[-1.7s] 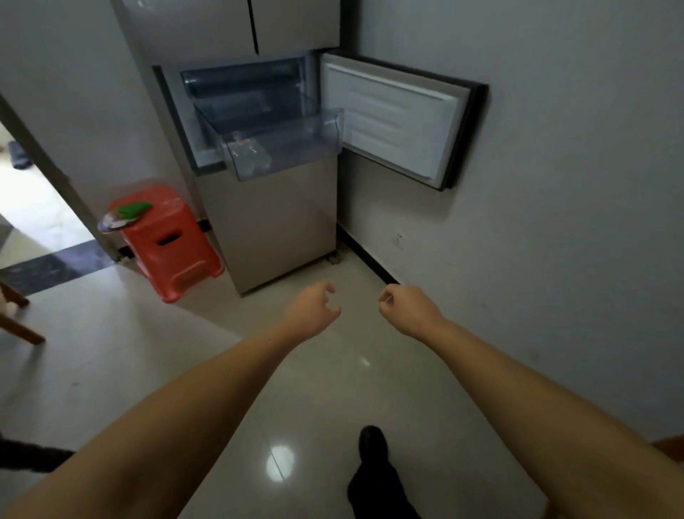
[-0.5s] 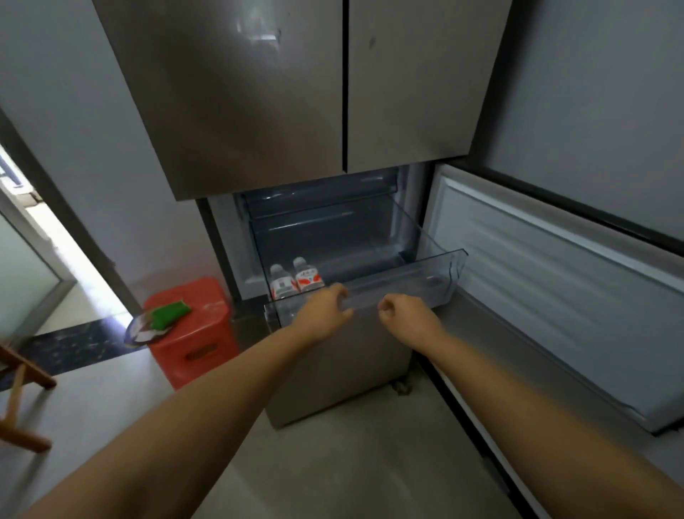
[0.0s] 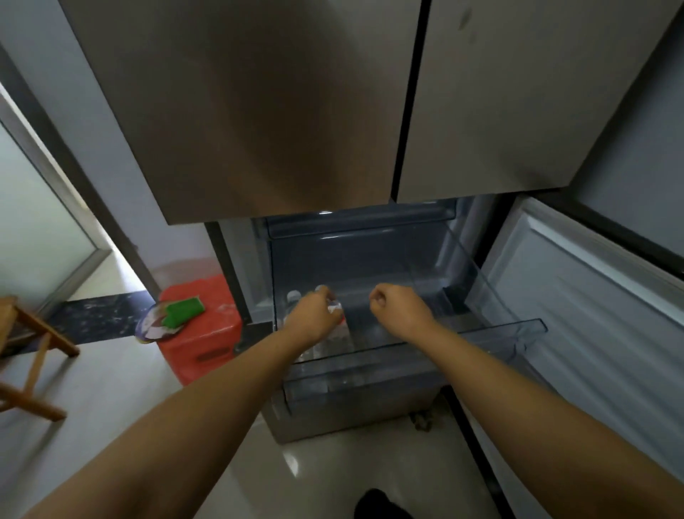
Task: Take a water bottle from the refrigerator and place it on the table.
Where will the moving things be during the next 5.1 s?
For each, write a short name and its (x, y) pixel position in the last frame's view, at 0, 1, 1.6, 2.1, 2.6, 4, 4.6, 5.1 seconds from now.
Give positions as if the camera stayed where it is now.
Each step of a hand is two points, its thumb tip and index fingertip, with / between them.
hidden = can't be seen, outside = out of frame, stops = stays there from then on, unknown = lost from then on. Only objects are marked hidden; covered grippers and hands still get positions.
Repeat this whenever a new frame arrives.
clear water bottle with red and white label: (293, 310) (307, 337) (333, 308) (385, 292) (466, 314) hidden hidden hidden
clear water bottle with red and white label: (338, 330) (340, 329) (372, 298) (430, 281) (553, 342) hidden hidden hidden
left hand: (341, 311)/(334, 299) (329, 325)/(288, 325) (342, 277)/(347, 299) (390, 251)/(403, 275) (497, 298)/(481, 296) unknown
right hand: (376, 300)/(373, 303) (320, 325)/(335, 323) (357, 267)/(349, 291) (426, 241)/(408, 266) (548, 316)/(571, 309) unknown

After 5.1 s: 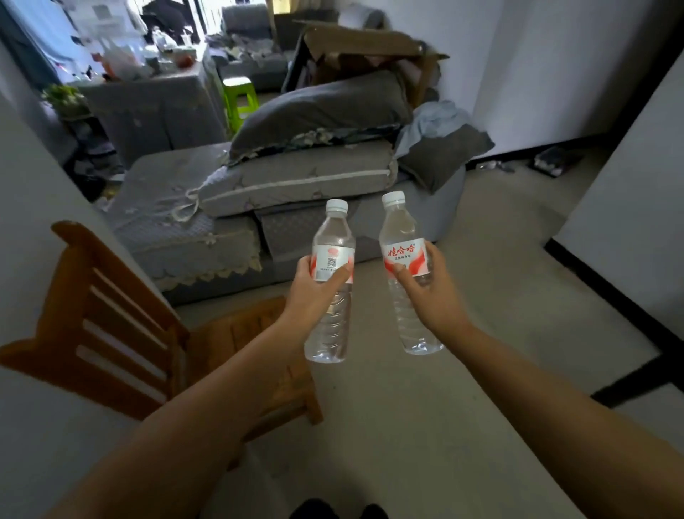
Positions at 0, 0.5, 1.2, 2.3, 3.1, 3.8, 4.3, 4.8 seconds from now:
clear water bottle with red and white label: (331, 282) (416, 198) (536, 148) outside outside outside outside outside
clear water bottle with red and white label: (408, 275) (473, 199) (585, 150) outside outside outside outside outside
left hand: (347, 263)/(326, 253) (432, 189)/(416, 185) (554, 142)/(541, 143) outside outside outside outside outside
right hand: (394, 264)/(409, 242) (464, 190)/(477, 182) (581, 141)/(600, 140) outside outside outside outside outside

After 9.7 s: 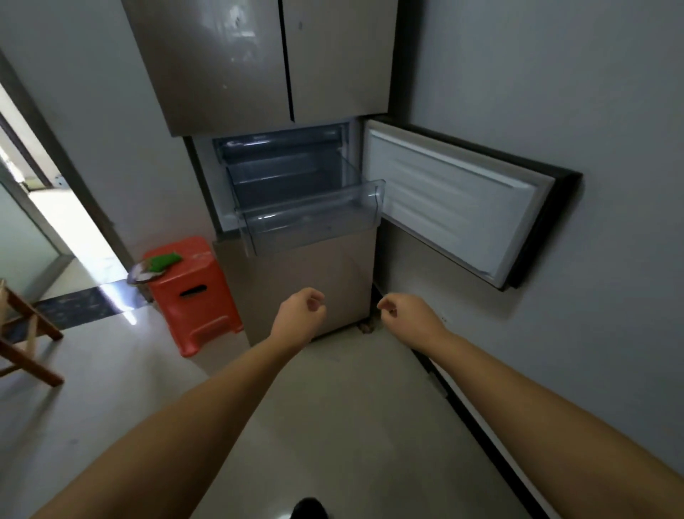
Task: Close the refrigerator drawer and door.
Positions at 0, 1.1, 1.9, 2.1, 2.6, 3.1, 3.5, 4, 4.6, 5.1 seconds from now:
clear plastic refrigerator drawer: (302, 200) (308, 183) (299, 173) (296, 172) (292, 167) stops
refrigerator compartment door with white lining: (460, 201) (460, 201) (460, 201) (460, 201) (460, 201) (460, 201) (450, 203) (434, 208) (370, 213) (319, 183)
left hand: (320, 306)/(321, 298) (288, 203)/(290, 210) (279, 182)/(284, 178) (274, 183)/(276, 175) (269, 175)/(267, 171) (343, 149)/(346, 145) (446, 132)/(450, 125) (441, 143)/(439, 137) (386, 167)/(373, 148) (282, 172)/(290, 147)
right hand: (385, 311)/(377, 307) (356, 191)/(354, 199) (332, 174)/(330, 180) (325, 168)/(324, 173) (318, 161)/(312, 163) (366, 125)/(359, 125) (479, 146)/(478, 156) (459, 155)/(461, 164) (395, 172)/(385, 166) (314, 169)/(299, 156)

